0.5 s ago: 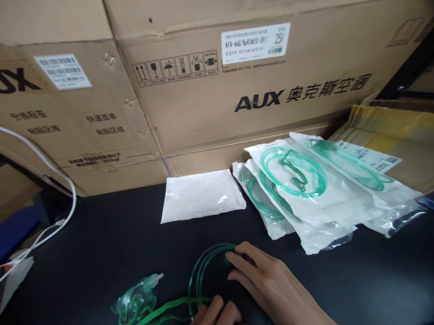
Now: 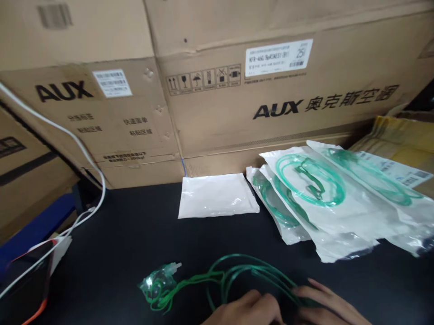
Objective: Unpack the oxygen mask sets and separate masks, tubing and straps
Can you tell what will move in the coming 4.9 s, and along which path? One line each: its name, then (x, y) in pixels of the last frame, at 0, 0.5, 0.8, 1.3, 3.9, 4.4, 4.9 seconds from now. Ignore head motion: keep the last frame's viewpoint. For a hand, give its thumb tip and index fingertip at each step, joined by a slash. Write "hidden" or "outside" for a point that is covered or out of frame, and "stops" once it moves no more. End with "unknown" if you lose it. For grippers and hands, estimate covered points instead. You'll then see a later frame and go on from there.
coiled green tubing: (228, 257) (223, 234) (144, 179) (152, 203) (156, 200) stops
clear green oxygen mask: (159, 283) (159, 283) (159, 283) (159, 283) (227, 252) (238, 249) (236, 261)
green elastic strap: (183, 287) (183, 287) (183, 287) (183, 287) (228, 277) (235, 268) hidden
thin metal nose clip: hidden hidden hidden hidden (219, 247) (229, 238) (231, 255)

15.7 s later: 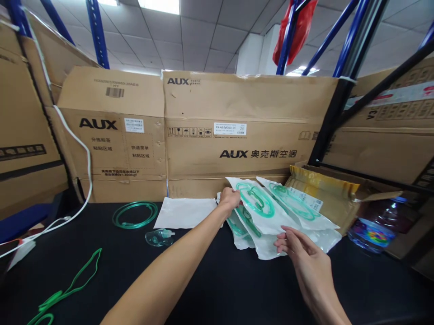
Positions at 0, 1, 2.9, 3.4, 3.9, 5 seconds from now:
white and clear packaging pouch: (259, 206) (225, 213) (185, 214) stops
coiled green tubing: (256, 200) (223, 210) (210, 298) (210, 298) (210, 298) (202, 308)
clear green oxygen mask: hidden (211, 198) (192, 273) (192, 273) (192, 273) (192, 285)
green elastic strap: (256, 200) (227, 213) (217, 296) stops
left hand: (244, 192)/(241, 191) (192, 179)/(199, 184) (205, 215)/(209, 208) (160, 258)/(168, 253) (141, 274)/(145, 277) (204, 265)/(205, 292)
right hand: (282, 227)/(281, 226) (246, 219)/(242, 213) unknown

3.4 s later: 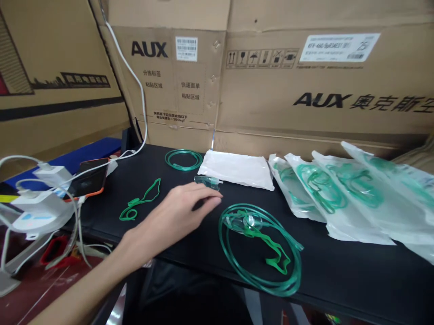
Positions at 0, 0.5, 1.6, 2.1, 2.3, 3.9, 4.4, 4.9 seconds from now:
coiled green tubing: (260, 248) (260, 248) (259, 254) (260, 253) (266, 248) (294, 213) (193, 135) (181, 157)
clear green oxygen mask: (243, 222) (243, 222) (246, 232) (238, 230) (228, 229) (206, 213) (209, 203) (209, 200)
green elastic strap: (270, 248) (270, 248) (270, 248) (256, 268) (248, 262) (233, 226) (198, 175) (193, 183)
left hand: (220, 200)/(225, 198) (199, 208)/(200, 211) (264, 220)/(262, 243) (248, 230)/(239, 240) (239, 229)/(232, 234) (284, 185)/(287, 181) (186, 117)/(185, 122) (181, 157)/(182, 152)

